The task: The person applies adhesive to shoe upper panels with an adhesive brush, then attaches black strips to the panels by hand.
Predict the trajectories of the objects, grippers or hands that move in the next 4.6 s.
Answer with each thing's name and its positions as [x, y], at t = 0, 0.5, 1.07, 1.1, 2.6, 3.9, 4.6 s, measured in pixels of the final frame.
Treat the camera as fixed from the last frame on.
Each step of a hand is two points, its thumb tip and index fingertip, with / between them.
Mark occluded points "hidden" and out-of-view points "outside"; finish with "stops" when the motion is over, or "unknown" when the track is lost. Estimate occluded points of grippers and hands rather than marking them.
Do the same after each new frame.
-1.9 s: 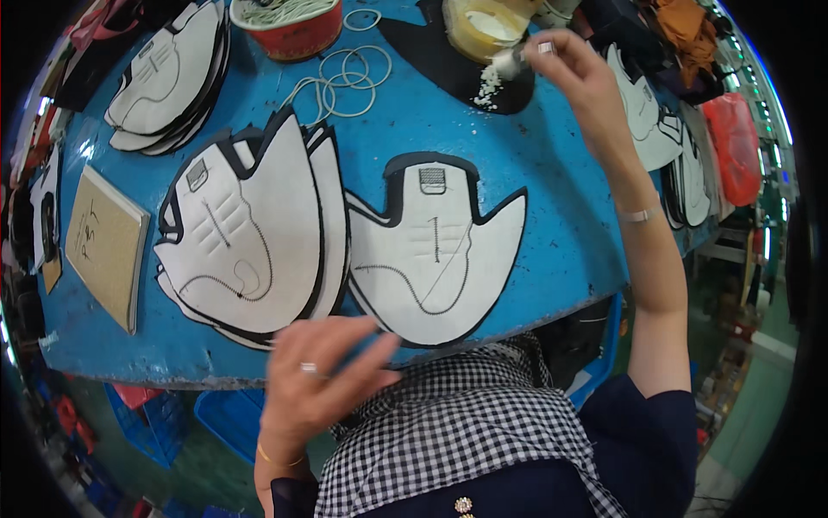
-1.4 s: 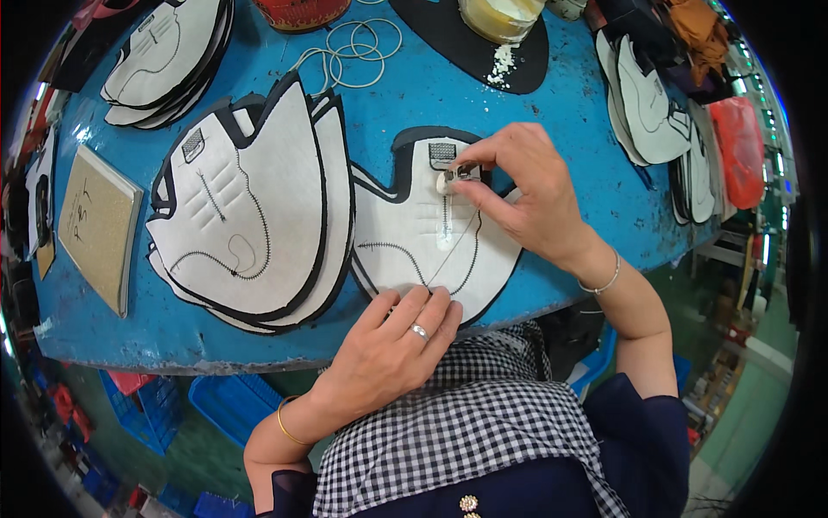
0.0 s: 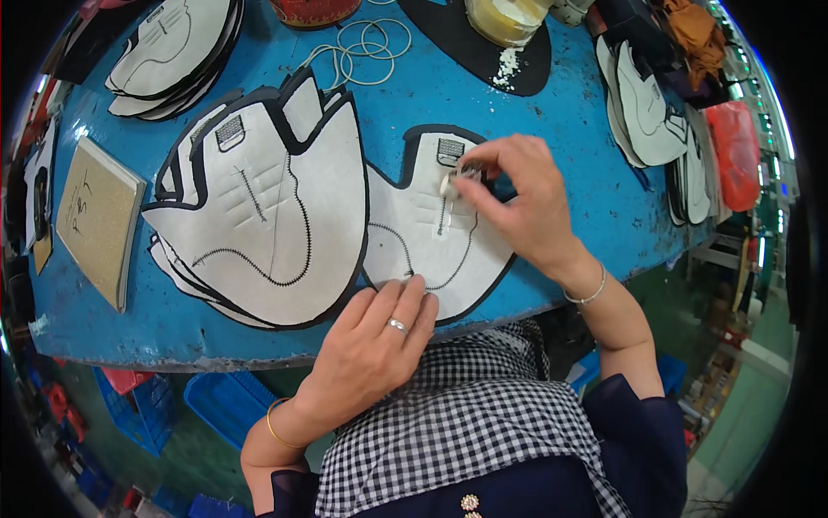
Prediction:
white shoe upper panel: [433, 233] [443, 226] [297, 248] [273, 234] hidden hidden hidden
stack of white shoe upper panels: [252, 214] [252, 214] [252, 214] [252, 214] [316, 247] outside outside
adhesive brush: [458, 180] [531, 119] [537, 44] [539, 43] stops
left hand: [418, 331]/[426, 297] [404, 309]/[432, 276] [367, 371]/[392, 368] [345, 352]/[359, 343] [233, 305]/[255, 233] [458, 308]/[471, 263] [190, 178]/[175, 154]
right hand: [457, 192]/[468, 171] [541, 125]/[540, 111] [533, 58]/[544, 47] [535, 57]/[547, 44] [461, 349]/[402, 252] outside [594, 151]/[585, 139]

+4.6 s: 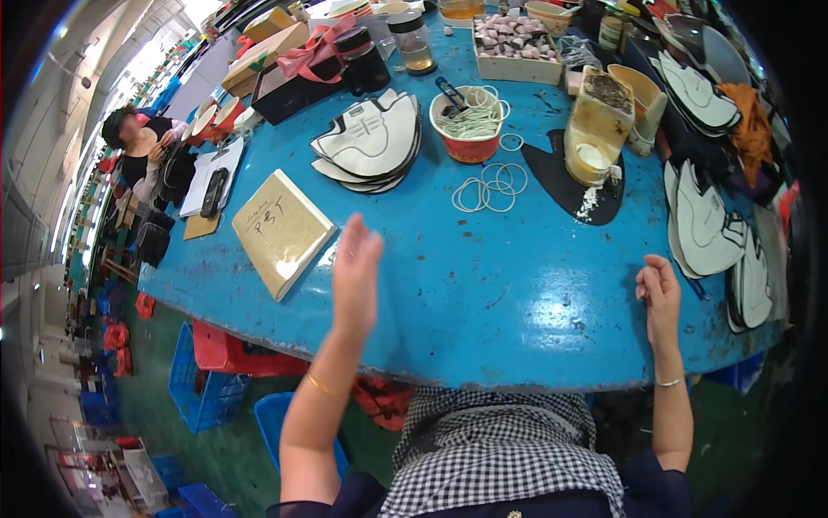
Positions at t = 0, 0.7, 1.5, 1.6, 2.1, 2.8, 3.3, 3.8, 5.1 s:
stack of white shoe upper panels: [369, 140] [363, 134] [415, 305] [463, 360] [546, 375] [551, 331] [536, 317] stops
blue thread snips: [695, 285] [695, 285] [695, 285] [695, 285] [695, 285] [695, 285] [692, 283] [656, 308] [656, 308]
red plastic bag: [383, 401] [383, 401] [383, 401] [383, 401] [383, 401] [383, 401] [383, 401] [383, 401] [392, 385]
left hand: [374, 239]/[360, 220] [353, 137]/[355, 143] [338, 303]/[379, 271] [381, 346]/[421, 302] [439, 370]/[473, 337] [478, 300]/[475, 247] [326, 361]/[325, 352] [363, 407]/[360, 400] [406, 414]/[397, 409]
right hand: [649, 266]/[645, 257] [639, 270]/[636, 267] [576, 272]/[544, 261] [556, 275]/[510, 279] [584, 365]/[574, 326] [562, 397]/[560, 372] [693, 291]/[700, 290] [656, 353]/[665, 349] [333, 349]/[298, 334]

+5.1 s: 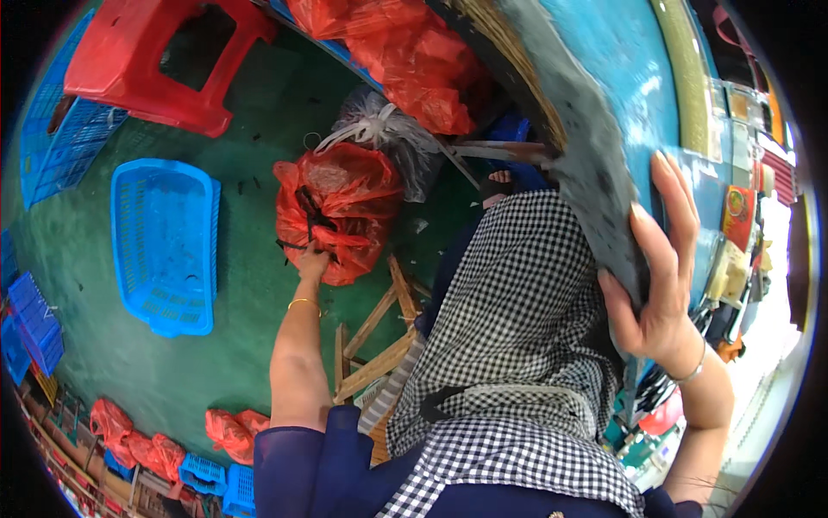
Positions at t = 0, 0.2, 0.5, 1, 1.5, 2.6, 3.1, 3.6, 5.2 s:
red plastic bag: [339, 210] [347, 209] [338, 211] [355, 210] [363, 251] [443, 256] [538, 398] stops
long black strip: [310, 218] [318, 217] [311, 222] [323, 252] [366, 256] [586, 124] [702, 408] [674, 515] [727, 394]
left hand: [325, 251]/[312, 236] [333, 245]/[324, 235] [329, 249]/[327, 243] [351, 248]/[352, 244] [336, 269]/[352, 254] [481, 251]/[480, 232] unknown
right hand: [617, 268]/[624, 204] [610, 285]/[614, 235] [627, 319]/[626, 285] [611, 285]/[619, 231] [580, 232]/[587, 171] unknown

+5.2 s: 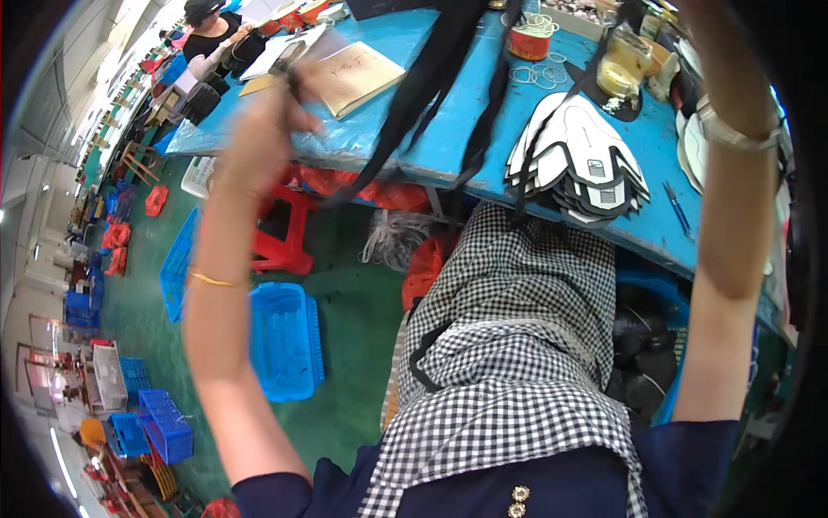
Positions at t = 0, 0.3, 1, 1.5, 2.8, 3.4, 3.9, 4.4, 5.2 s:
blue thread snips: [677, 210] [677, 210] [677, 210] [677, 210] [677, 210] [679, 217] [652, 164] [651, 164] [607, 171]
long black strip: [433, 78] [561, 158] [600, 268] [467, 257] [609, 239] [428, 66] [579, 128] [585, 145] [583, 141]
left hand: [302, 84]/[321, 68] [453, 257]/[466, 263] [557, 291]/[561, 266] [208, 217]/[216, 225] [592, 228]/[596, 246] [430, 28]/[433, 18] [582, 136]/[582, 135] [583, 147]/[584, 147] [577, 134]/[576, 127]

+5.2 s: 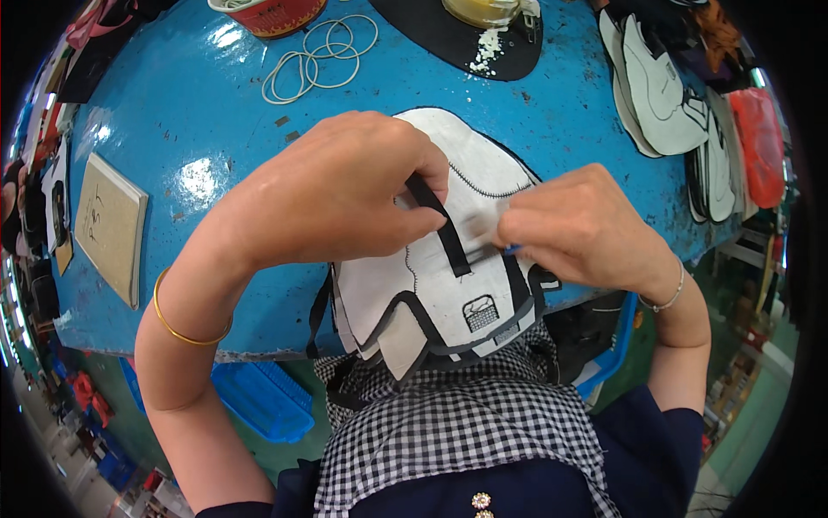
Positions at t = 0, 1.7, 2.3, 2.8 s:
blue thread snips: [498, 249] hidden [618, 260] [527, 279]
long black strip: [442, 227] [397, 245] [475, 271] [472, 269]
shoe upper panel, white with black reverse: [446, 253] [634, 190] [625, 192] [625, 192]
left hand: [426, 215]/[421, 191] [421, 266]/[415, 252] [464, 275]/[466, 264] [462, 278]/[463, 264]
right hand: [516, 248]/[508, 232] [671, 210]/[660, 186] [595, 252]/[596, 239] [539, 281]/[547, 267]

